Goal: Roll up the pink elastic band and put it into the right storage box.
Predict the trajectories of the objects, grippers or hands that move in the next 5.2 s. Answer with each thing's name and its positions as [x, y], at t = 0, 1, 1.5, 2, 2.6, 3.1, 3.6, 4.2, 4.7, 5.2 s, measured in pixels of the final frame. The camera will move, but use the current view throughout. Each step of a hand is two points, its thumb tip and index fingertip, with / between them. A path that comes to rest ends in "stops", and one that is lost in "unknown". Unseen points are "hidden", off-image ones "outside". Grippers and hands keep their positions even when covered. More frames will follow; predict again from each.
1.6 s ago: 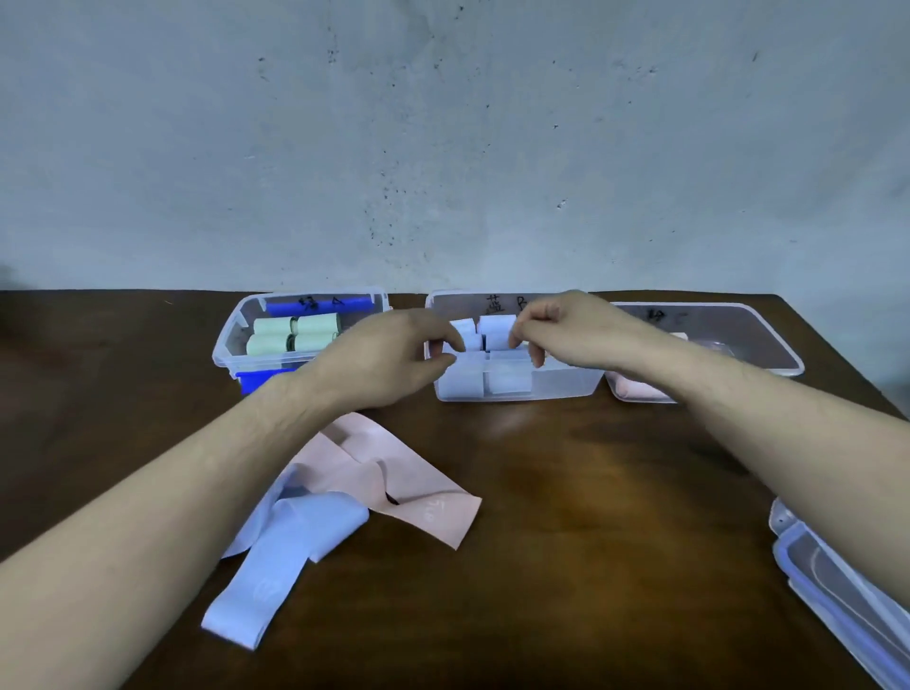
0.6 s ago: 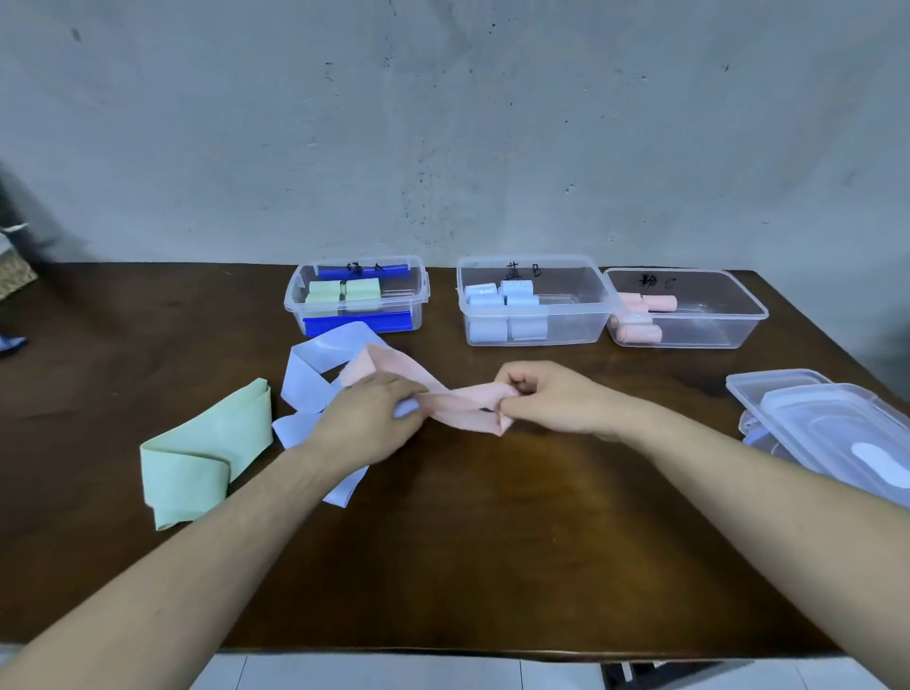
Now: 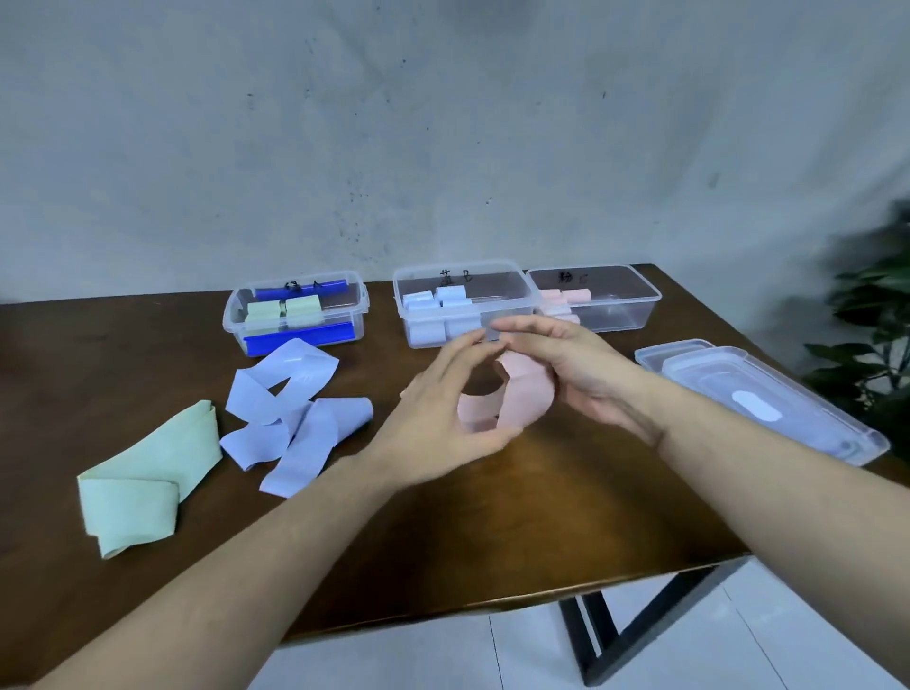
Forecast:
pink elastic band: [518, 396] [496, 388] [493, 421] [525, 443] [531, 441] [530, 447] [528, 449] [526, 443] [525, 440] [526, 436]
left hand: [518, 424]/[505, 340] [462, 268]/[476, 286] [448, 285]/[449, 310] [497, 354]/[486, 351] [545, 540]/[545, 515] [533, 541]/[537, 542] [530, 537]/[536, 534] [533, 531]/[538, 525] [530, 525]/[535, 511] [525, 511]/[530, 501]
right hand: [501, 342]/[489, 326] [487, 388]/[473, 375] [486, 409]/[479, 407] [528, 442]/[544, 396] [562, 544]/[543, 509] [558, 541]/[550, 530] [562, 538]/[550, 536] [561, 533]/[549, 524] [556, 535]/[548, 513] [558, 524]/[540, 502]

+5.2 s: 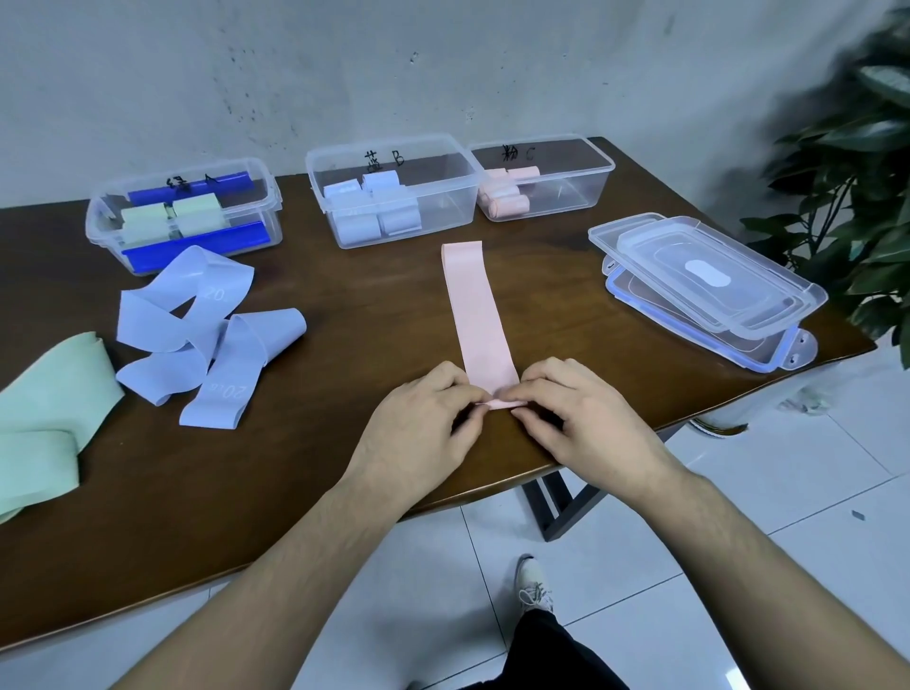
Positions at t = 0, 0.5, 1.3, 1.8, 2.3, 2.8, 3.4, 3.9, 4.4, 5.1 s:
left hand: [484, 403]/[489, 392] [478, 405]/[487, 389] [480, 386]/[488, 372] [487, 384]/[488, 372] [499, 389]/[498, 376] [489, 398]/[495, 387] [486, 384]/[492, 371] [485, 379]/[491, 361] [500, 391]/[503, 380] [494, 387]/[497, 373]
right hand: [519, 411]/[499, 392] [513, 398]/[493, 379] [509, 384]/[487, 364] [512, 374]/[490, 366] [527, 393]/[503, 378] [521, 378]/[494, 367] [512, 365]/[488, 358] [507, 367]/[487, 354] [515, 380]/[495, 372] [513, 373]/[492, 363]

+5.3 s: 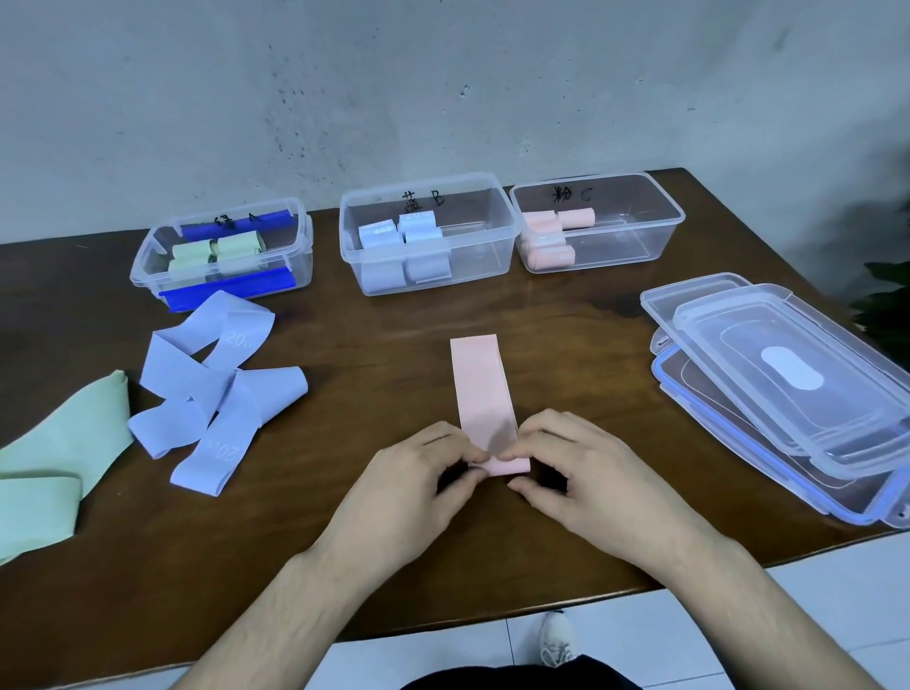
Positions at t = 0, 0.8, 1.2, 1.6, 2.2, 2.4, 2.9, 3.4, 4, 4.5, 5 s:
pink elastic band: [485, 408] [484, 395] [482, 389] [481, 380] [483, 381] [489, 404] [487, 396] [486, 388] [488, 382] [490, 371] [512, 318]
left hand: [484, 471]/[493, 460] [481, 455]/[493, 435] [477, 442]/[488, 421] [477, 433]/[483, 416] [477, 426]/[483, 397] [484, 454]/[489, 432] [484, 433]/[489, 411] [475, 408]/[486, 387] [472, 396]/[484, 372] [467, 378]/[479, 346] [499, 326]/[494, 297]
right hand: [513, 482]/[492, 459] [509, 453]/[489, 436] [509, 447]/[489, 419] [505, 418]/[489, 405] [504, 421]/[485, 402] [507, 446]/[489, 425] [506, 428]/[487, 408] [502, 415]/[491, 398] [498, 403]/[485, 385] [495, 384]/[478, 353] [507, 340]/[523, 325]

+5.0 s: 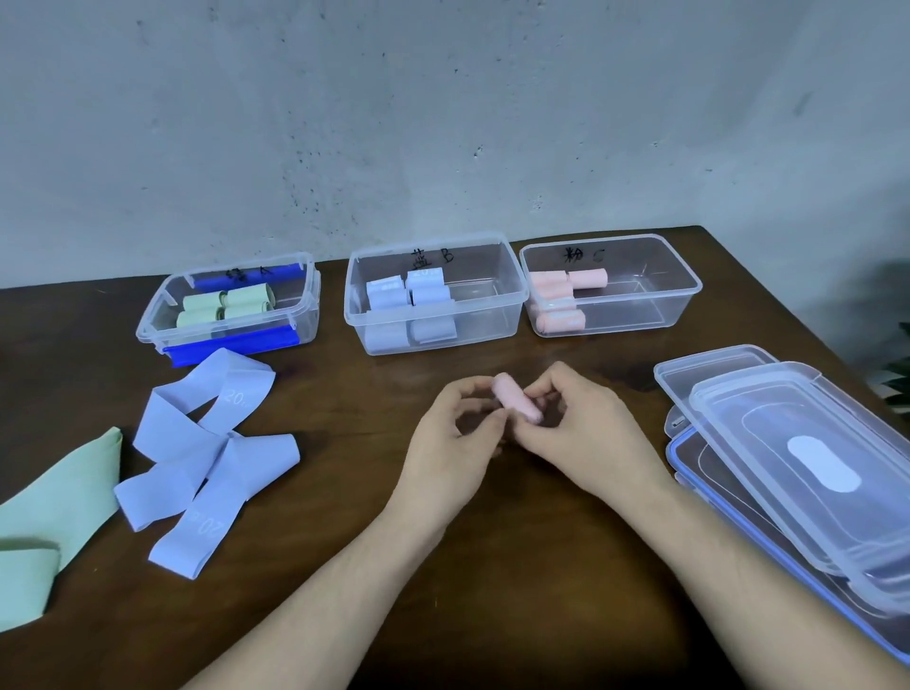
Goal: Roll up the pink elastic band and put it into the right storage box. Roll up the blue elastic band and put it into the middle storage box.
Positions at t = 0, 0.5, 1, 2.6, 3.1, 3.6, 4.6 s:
pink elastic band: [516, 398] [571, 343] [628, 259] [588, 288] stops
blue elastic band: [223, 494] [223, 494] [223, 494] [223, 494] [223, 494] [223, 494] [368, 471]
left hand: [502, 407]/[498, 375] [582, 346]/[565, 313] [631, 265]/[629, 220] unknown
right hand: [510, 421]/[528, 405] [581, 367]/[589, 349] [637, 272]/[623, 252] [600, 293]/[590, 281] [588, 269]/[595, 265] [463, 331]/[457, 334] [393, 412]/[416, 439]

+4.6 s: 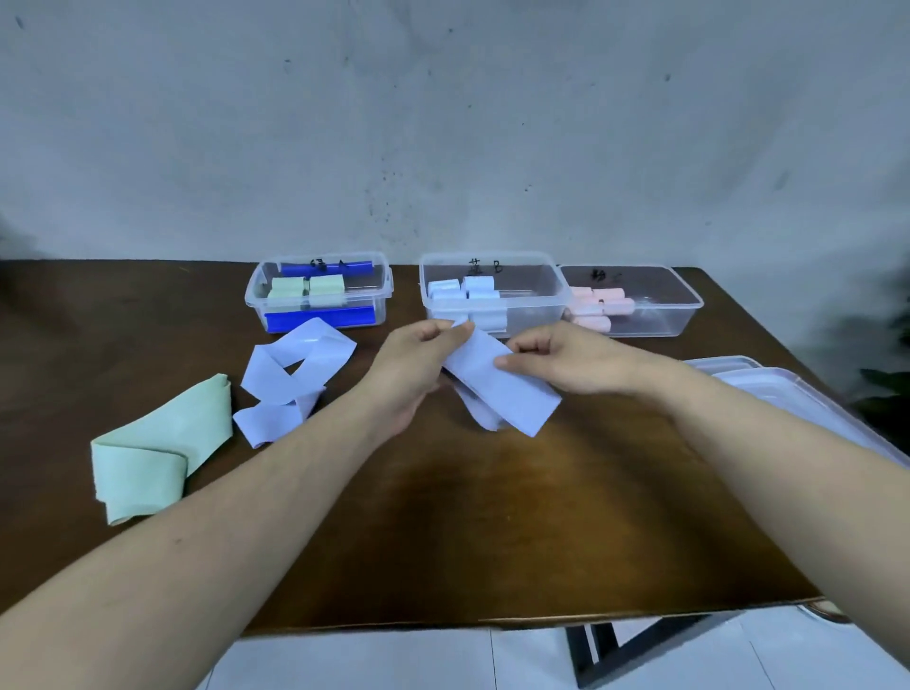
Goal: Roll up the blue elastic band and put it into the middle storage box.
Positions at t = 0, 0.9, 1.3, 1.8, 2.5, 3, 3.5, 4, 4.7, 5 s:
blue elastic band: [498, 381] [565, 474] [548, 476] [543, 491] [537, 494] [535, 491] [534, 483] [533, 478] [534, 465] [534, 458]
left hand: [469, 324]/[471, 345] [530, 365]/[549, 386] [506, 332]/[525, 350] [511, 426]/[521, 432] [566, 614]/[566, 602] [547, 602]/[553, 600] [552, 586]/[553, 584] [552, 585]/[546, 582] [545, 563]/[538, 558] [542, 549]/[540, 545]
right hand: [495, 357]/[507, 382] [583, 488]/[588, 507] [564, 518]/[573, 539] [550, 532]/[576, 526] [593, 613]/[580, 602] [579, 605]/[581, 606] [577, 598]/[565, 581] [571, 577]/[563, 575] [574, 564]/[559, 553] [569, 554]/[559, 547]

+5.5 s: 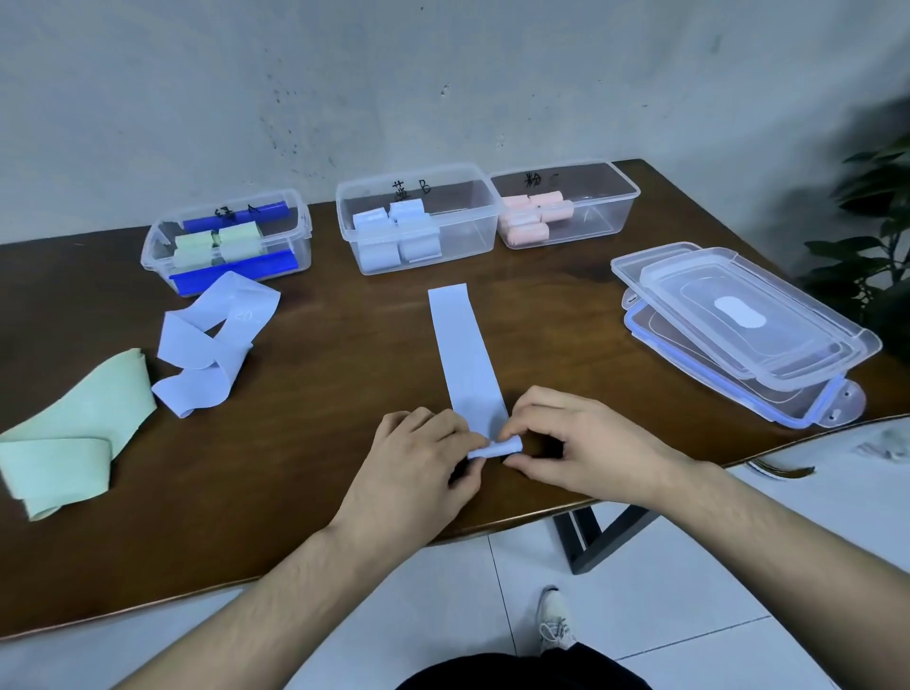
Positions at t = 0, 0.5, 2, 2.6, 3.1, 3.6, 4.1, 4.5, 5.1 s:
blue elastic band: [469, 370] [469, 363] [470, 355] [466, 349] [467, 346] [468, 366] [468, 362] [467, 359] [466, 354]
left hand: [477, 454]/[481, 446] [473, 439]/[480, 432] [469, 422]/[475, 407] [467, 413]/[474, 396] [465, 411]/[469, 390] [474, 424]/[476, 411] [474, 417]/[473, 404] [468, 408]/[470, 394] [464, 397]/[468, 384]
right hand: [509, 458]/[497, 444] [507, 439]/[489, 424] [507, 426]/[487, 411] [499, 414]/[482, 399] [500, 410]/[478, 390] [504, 426]/[482, 410] [499, 420]/[483, 405] [500, 414]/[481, 398] [497, 406]/[480, 389]

